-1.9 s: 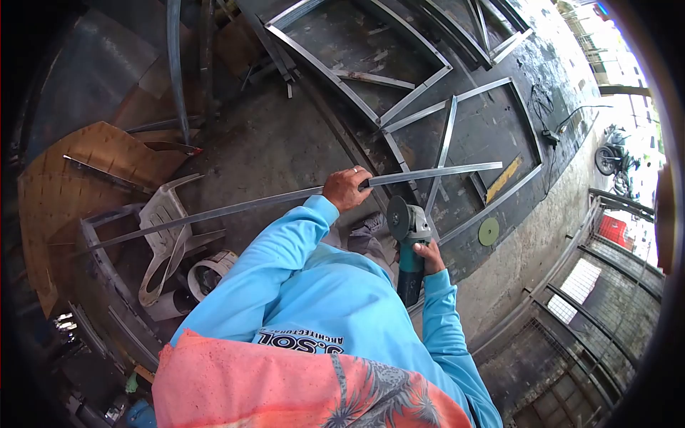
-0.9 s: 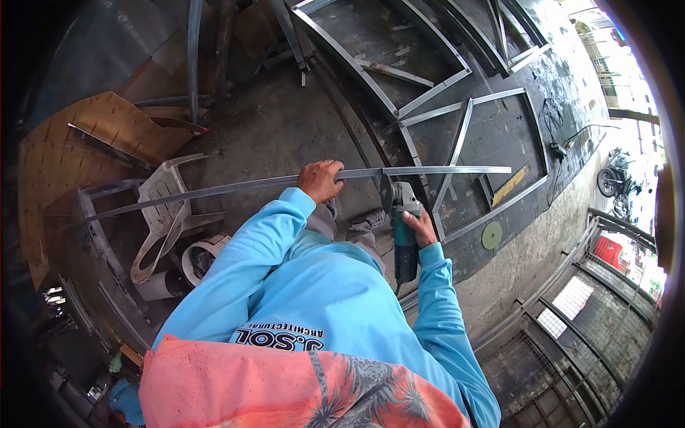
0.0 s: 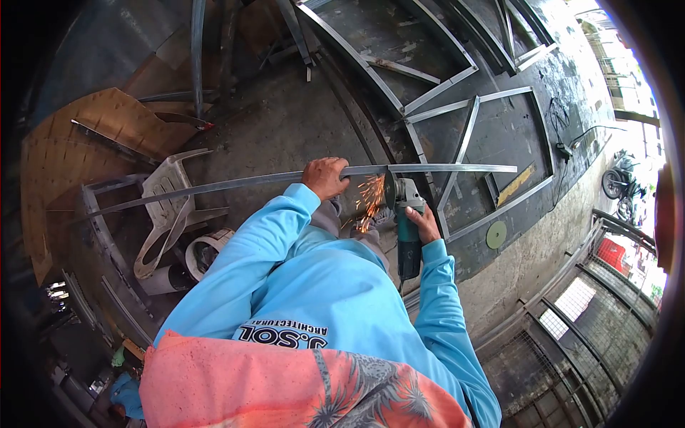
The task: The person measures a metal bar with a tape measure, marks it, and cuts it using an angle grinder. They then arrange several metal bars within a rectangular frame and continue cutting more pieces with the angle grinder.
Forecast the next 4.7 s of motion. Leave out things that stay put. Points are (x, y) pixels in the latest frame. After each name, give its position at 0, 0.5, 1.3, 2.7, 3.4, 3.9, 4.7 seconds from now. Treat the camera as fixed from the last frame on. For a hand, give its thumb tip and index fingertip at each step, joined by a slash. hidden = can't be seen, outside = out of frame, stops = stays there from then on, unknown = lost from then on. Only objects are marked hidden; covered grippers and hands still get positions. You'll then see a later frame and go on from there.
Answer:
teal angle grinder: (408, 223) (418, 254) (464, 297) (481, 260) (477, 251) stops
long square metal bar: (293, 175) (244, 184) (307, 190) (402, 213) (399, 209) stops
short square metal bar: hidden (456, 167) (504, 160) (529, 169) stops
left hand: (346, 179)/(345, 167) (384, 164)/(379, 148) (502, 163)/(500, 158) (432, 210)/(413, 203) (427, 206)/(415, 201) (424, 206)/(414, 201) (421, 207)/(413, 202)
right hand: (407, 209)/(406, 200) (424, 249)/(415, 236) (476, 298)/(463, 281) (489, 250)/(479, 240) (483, 239)/(473, 231) (479, 236)/(470, 228) (477, 232)/(470, 223)

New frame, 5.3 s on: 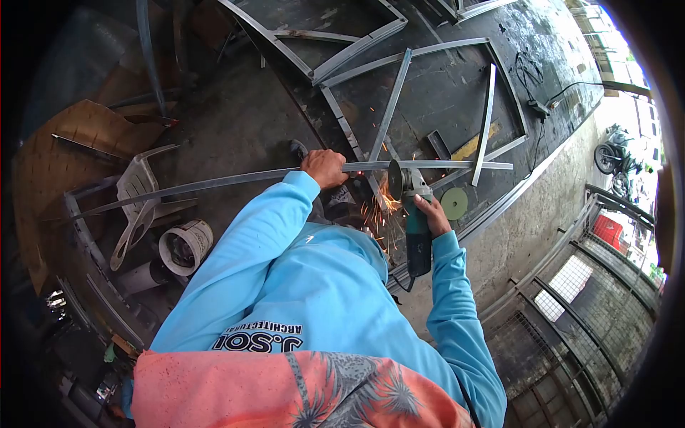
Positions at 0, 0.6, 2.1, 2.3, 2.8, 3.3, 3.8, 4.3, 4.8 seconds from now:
teal angle grinder: (416, 217) (417, 211) (417, 215) (419, 232) (416, 219) (416, 218) (419, 211) stops
long square metal bar: (284, 172) (281, 172) (269, 174) (271, 174) (286, 174) (286, 174) (278, 176) stops
right hand: (415, 197)/(411, 192) (416, 190)/(411, 188) (417, 194)/(412, 195) (421, 211)/(414, 211) (417, 198)/(411, 196) (415, 197)/(412, 194) (417, 187)/(411, 185) stops

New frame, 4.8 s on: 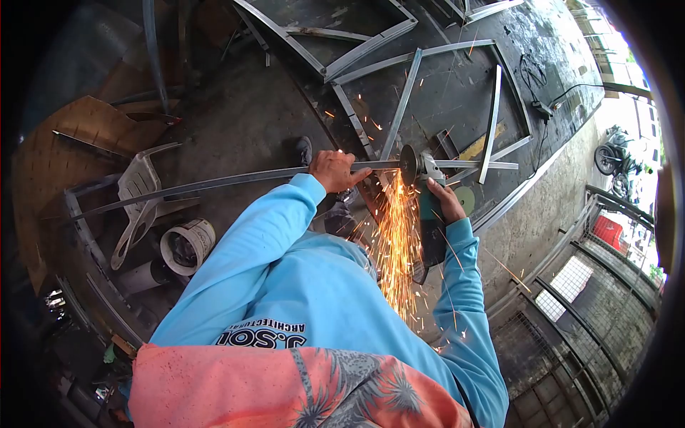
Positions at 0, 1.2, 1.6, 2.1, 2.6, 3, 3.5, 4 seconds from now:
right hand: (429, 180)/(422, 182) (428, 187)/(422, 188) (429, 182)/(422, 183) (429, 182)/(421, 182) (433, 193)/(423, 197) (434, 192)/(424, 195) (428, 190)/(422, 187) (427, 186)/(421, 183)

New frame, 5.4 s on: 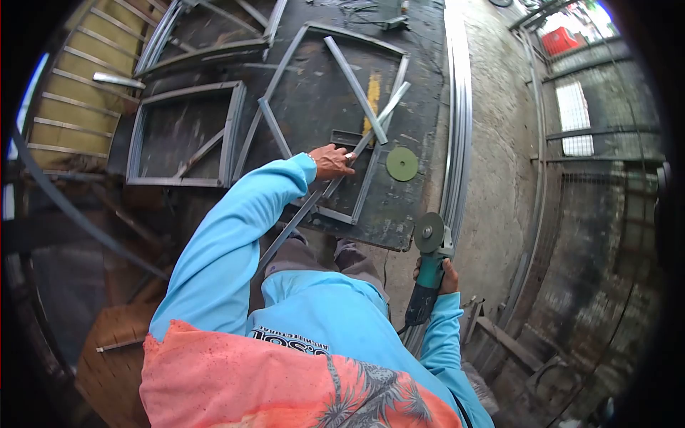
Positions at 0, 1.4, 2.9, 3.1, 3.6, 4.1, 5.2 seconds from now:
teal angle grinder: (429, 270) (410, 244) (335, 264) (329, 259) (330, 262) hidden (368, 257)
short square metal bar: (377, 125) (172, 164) (166, 175) (167, 174) (167, 173) (168, 172) (239, 206)
left hand: (336, 168)/(352, 173) (209, 164)/(211, 152) (197, 178)/(198, 169) (197, 179)/(198, 169) (196, 177)/(194, 170) (196, 177)/(193, 170) (288, 202)/(268, 199)
right hand: (448, 259)/(424, 251) (421, 229)/(406, 230) (337, 252)/(339, 243) (331, 248)/(334, 239) (331, 250)/(335, 242) unknown

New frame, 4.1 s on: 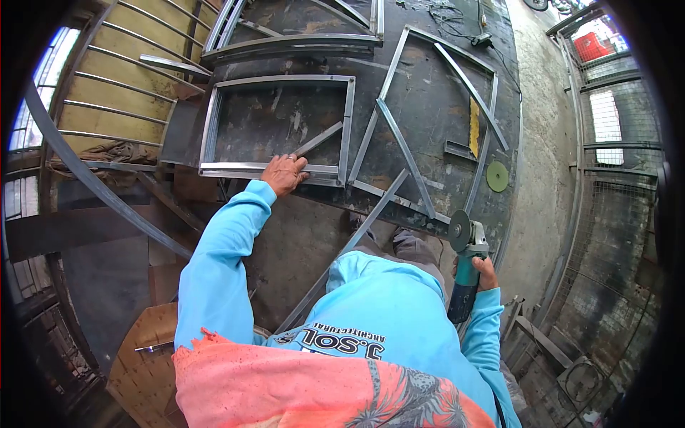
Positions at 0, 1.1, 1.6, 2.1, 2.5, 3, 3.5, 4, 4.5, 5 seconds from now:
teal angle grinder: hidden (492, 260) (521, 253) (522, 243) (516, 240) (515, 235) (514, 236) (516, 243) (511, 238) (511, 234)
short square metal bar: (269, 167) (380, 211) (425, 220) (436, 207) stops
left hand: (306, 175)/(301, 167) (433, 210)/(407, 205) (470, 214)/(452, 209) (473, 208)/(465, 202) stops

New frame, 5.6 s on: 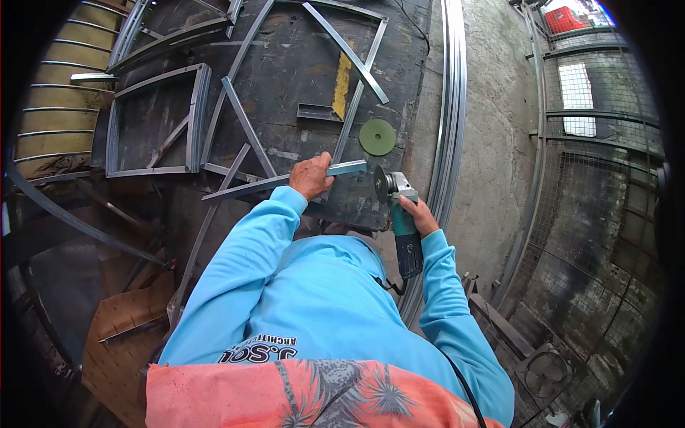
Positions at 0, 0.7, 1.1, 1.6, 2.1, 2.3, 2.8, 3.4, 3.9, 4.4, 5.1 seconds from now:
teal angle grinder: (404, 219) (395, 207) (400, 222) (397, 211) (395, 211) (399, 222) (393, 213) (396, 220) (394, 212) (393, 205) (401, 218)
right hand: (400, 197)/(396, 196) (388, 184)/(387, 183) (393, 199)/(390, 197) (387, 189)/(386, 186) (384, 190)/(385, 188) (392, 200)/(390, 198) (385, 190)/(385, 186) (388, 198)/(387, 197) (385, 190)/(385, 187) (382, 183)/(384, 180) (399, 205)/(392, 198)

